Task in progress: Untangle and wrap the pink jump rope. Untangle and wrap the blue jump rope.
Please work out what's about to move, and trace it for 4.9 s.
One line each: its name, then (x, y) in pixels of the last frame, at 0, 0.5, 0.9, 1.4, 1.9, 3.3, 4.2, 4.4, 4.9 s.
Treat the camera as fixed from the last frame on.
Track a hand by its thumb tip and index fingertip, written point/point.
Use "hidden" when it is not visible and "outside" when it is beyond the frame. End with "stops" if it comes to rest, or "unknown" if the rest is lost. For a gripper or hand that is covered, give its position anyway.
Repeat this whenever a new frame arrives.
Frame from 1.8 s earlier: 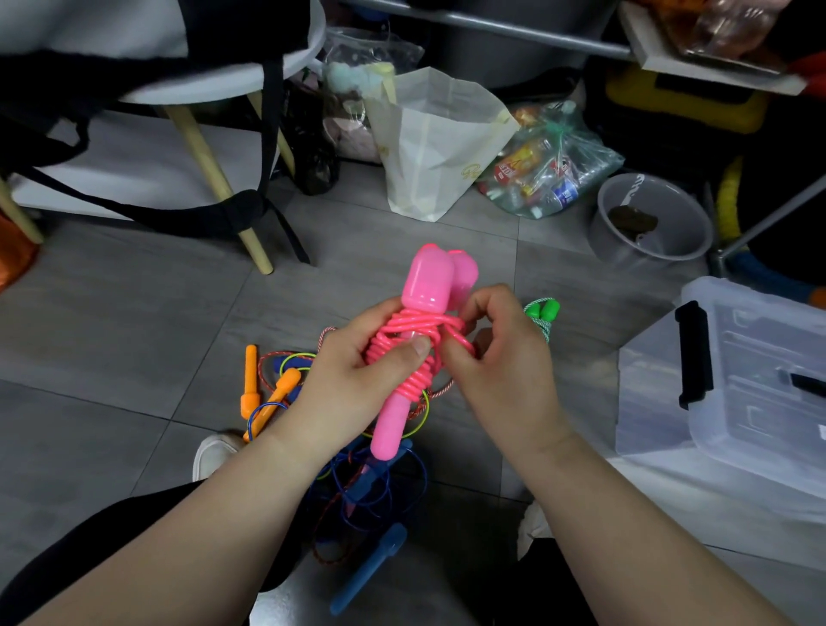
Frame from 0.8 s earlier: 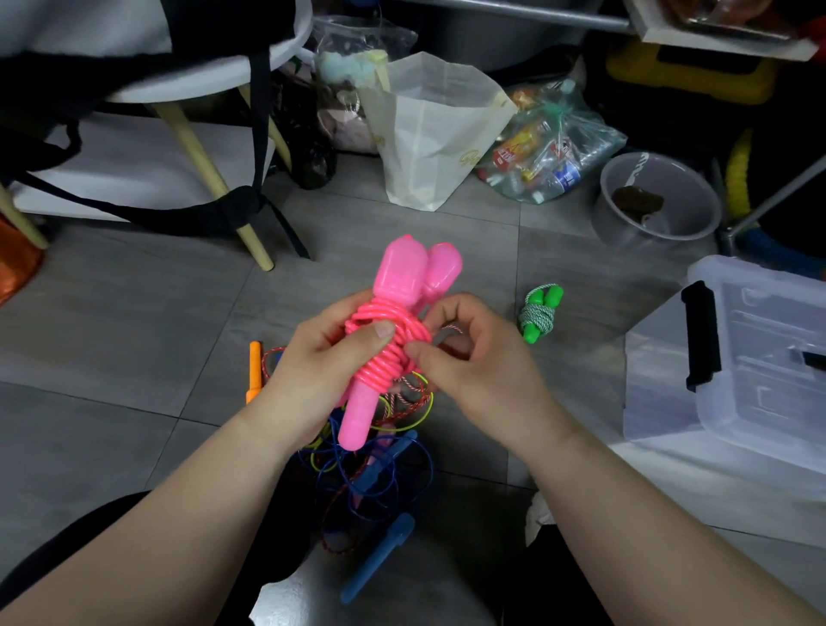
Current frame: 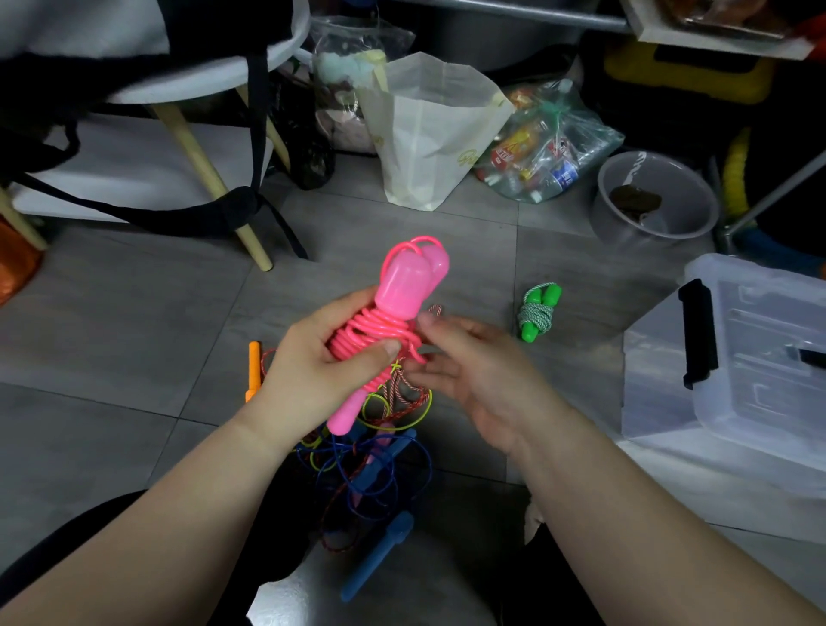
pink jump rope: (382, 332) (407, 336) (392, 351) (407, 342) (391, 346) (550, 300) (569, 330) stops
left hand: (408, 354)/(401, 292) (427, 353)/(425, 295) (398, 345)/(410, 319) (410, 342)/(427, 319) (407, 341)/(409, 326) (554, 341)/(569, 344) (556, 354)/(564, 350) (541, 337)/(535, 315) (527, 321)/(521, 302)
right hand: (403, 320)/(402, 331) (450, 305)/(459, 310) (410, 311)/(418, 333) (452, 312)/(460, 313) (425, 302)/(433, 323) (547, 269)/(541, 281) (555, 341)/(564, 332) (561, 343)/(570, 338) (553, 344)/(571, 335)

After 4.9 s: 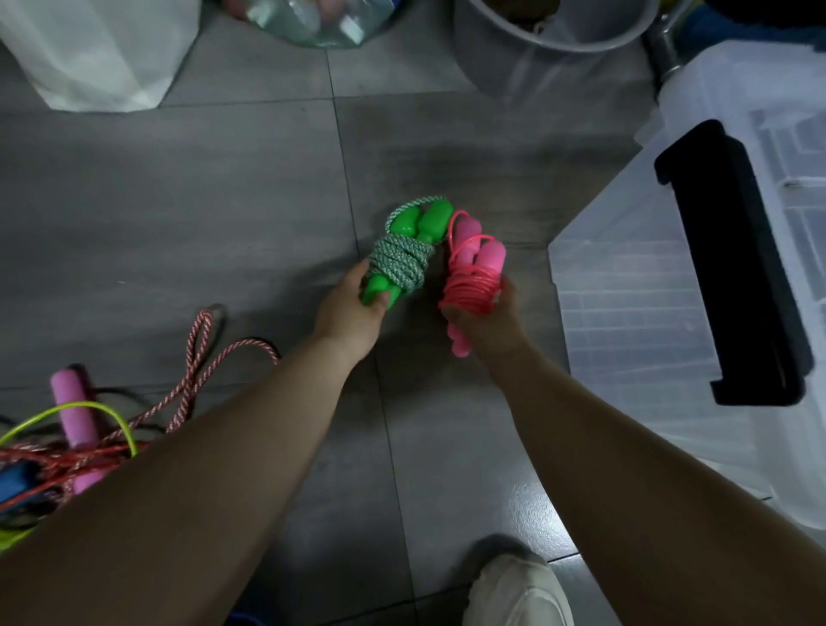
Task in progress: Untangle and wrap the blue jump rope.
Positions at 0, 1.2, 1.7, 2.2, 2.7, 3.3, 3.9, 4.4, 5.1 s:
left hand: (385, 287)/(369, 251) outside outside unknown
right hand: (444, 315)/(471, 287) outside outside unknown

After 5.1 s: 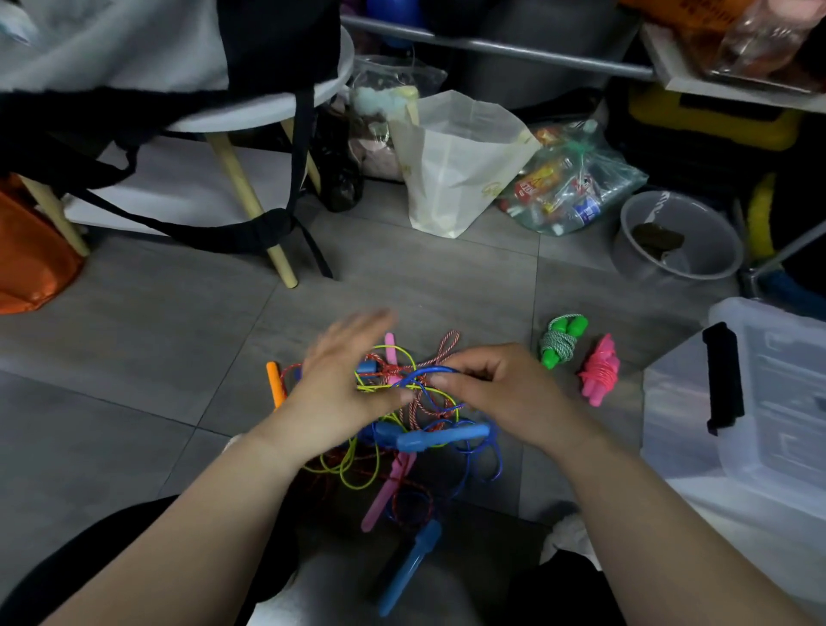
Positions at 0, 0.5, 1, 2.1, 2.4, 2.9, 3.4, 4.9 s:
blue jump rope: (426, 423) (412, 389) (403, 416) (408, 404) (396, 402) (387, 391) (387, 412) (382, 375)
left hand: (428, 392)/(413, 310) (228, 292)/(236, 286) (398, 366)/(404, 392) (398, 388)/(403, 313) (384, 354)/(393, 373) (407, 395)/(405, 349) (398, 382)/(409, 388) (261, 331)/(256, 292)
right hand: (424, 374)/(416, 384) (542, 327)/(539, 335) (431, 382)/(425, 385) (442, 368)/(435, 368) (438, 374)/(439, 381) (452, 344)/(460, 351) (414, 383)/(408, 394) (517, 334)/(511, 330)

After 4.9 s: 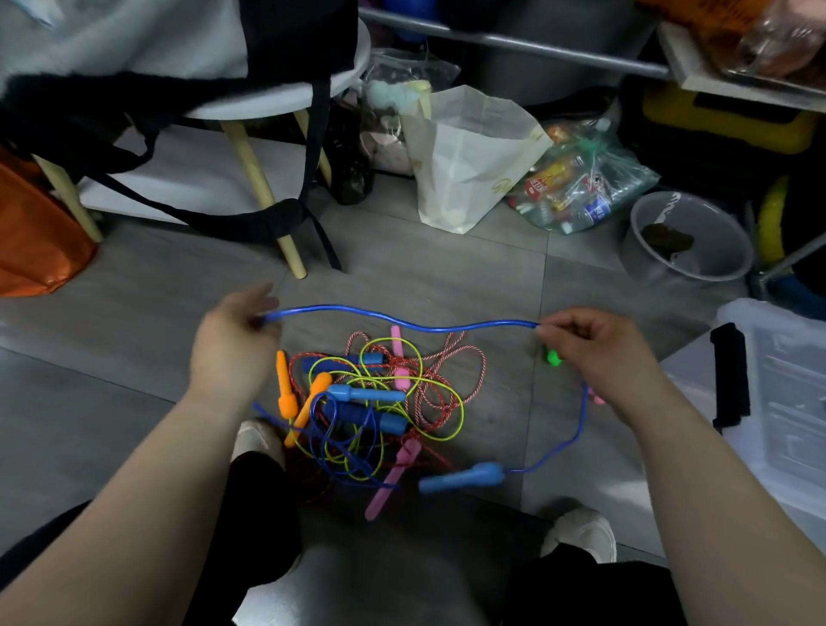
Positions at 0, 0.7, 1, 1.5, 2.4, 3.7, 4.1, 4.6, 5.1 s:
blue jump rope: (394, 361) (392, 364) (378, 362) (336, 382) (390, 368) (469, 449) (449, 442) (458, 438) (487, 412)
left hand: (276, 315)/(272, 277) (267, 284)/(271, 298) (265, 320)/(262, 344) (219, 338)/(217, 348) (233, 328)/(232, 318) (504, 438)/(517, 431) (479, 414)/(493, 410) (492, 431)/(503, 426) (505, 463)/(519, 486)
right hand: (528, 325)/(523, 321) (543, 348)/(539, 354) (523, 356)/(516, 387) (386, 390)/(387, 386) (393, 373)/(405, 382) (515, 306)/(515, 300) (486, 308)/(472, 330) (455, 341)/(456, 325) (507, 306)/(505, 299)

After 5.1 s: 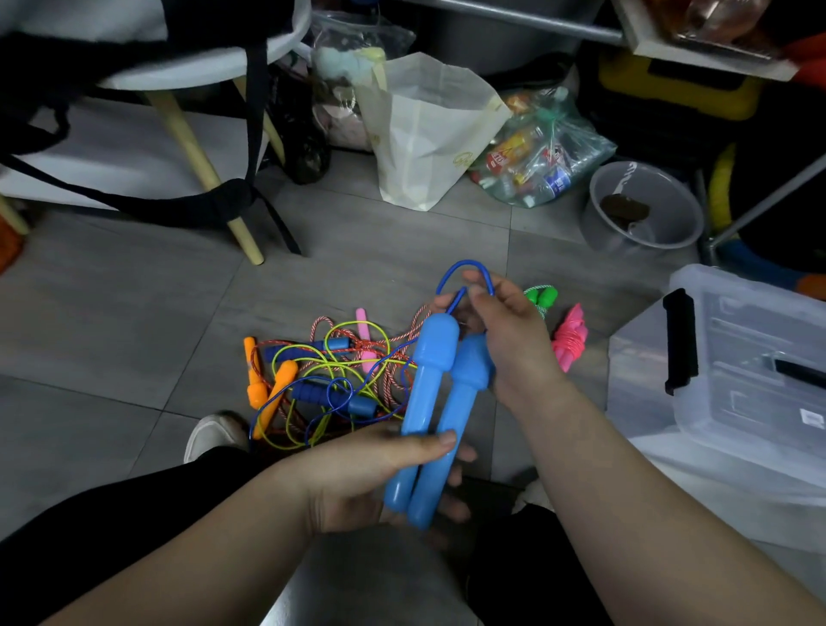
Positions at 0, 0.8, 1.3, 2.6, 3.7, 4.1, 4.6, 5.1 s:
blue jump rope: (441, 394) (419, 378) (367, 334) (444, 442) (432, 339) (402, 308) (386, 303) (371, 304)
left hand: (458, 443)/(475, 465) (438, 436)/(438, 453) (389, 354)/(395, 371) (408, 497)/(392, 481) (414, 391)/(414, 390) (377, 361)/(389, 365) (355, 345)/(354, 356) (345, 341)/(341, 360)
right hand: (460, 283)/(457, 276) (478, 265)/(430, 294) (400, 353)/(392, 330) (428, 387)/(409, 406) (391, 330)/(398, 346) (407, 351)/(399, 345) (462, 279)/(438, 331) (389, 352)/(384, 361)

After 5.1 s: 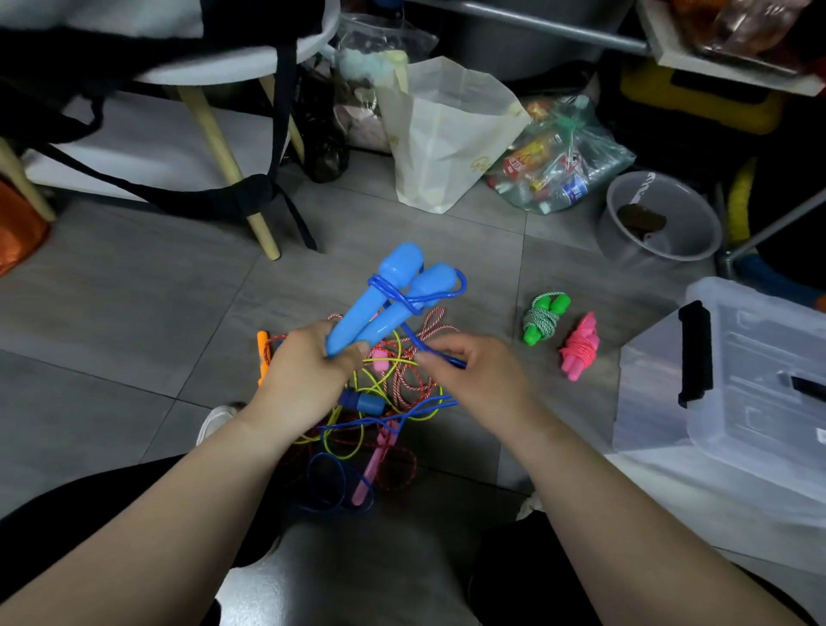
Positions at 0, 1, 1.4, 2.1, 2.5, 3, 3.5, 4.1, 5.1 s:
blue jump rope: (392, 301) (457, 421) (418, 303) (330, 255) (348, 349) (431, 471) (385, 281) (370, 317) (441, 466)
left hand: (365, 337)/(361, 354) (386, 471)/(378, 457) (387, 359)/(392, 360) (316, 295)/(321, 315) (319, 362)/(303, 343) (383, 490)/(375, 477) (362, 325)/(366, 333) (351, 341)/(342, 342) (395, 475)/(408, 444)
right hand: (408, 349)/(403, 358) (440, 371)/(437, 381) (402, 344)/(389, 335) (410, 404)/(415, 422) (428, 406)/(437, 410) (443, 341)/(439, 354) (405, 357)/(418, 379) (388, 404)/(378, 390) (403, 401)/(397, 386)

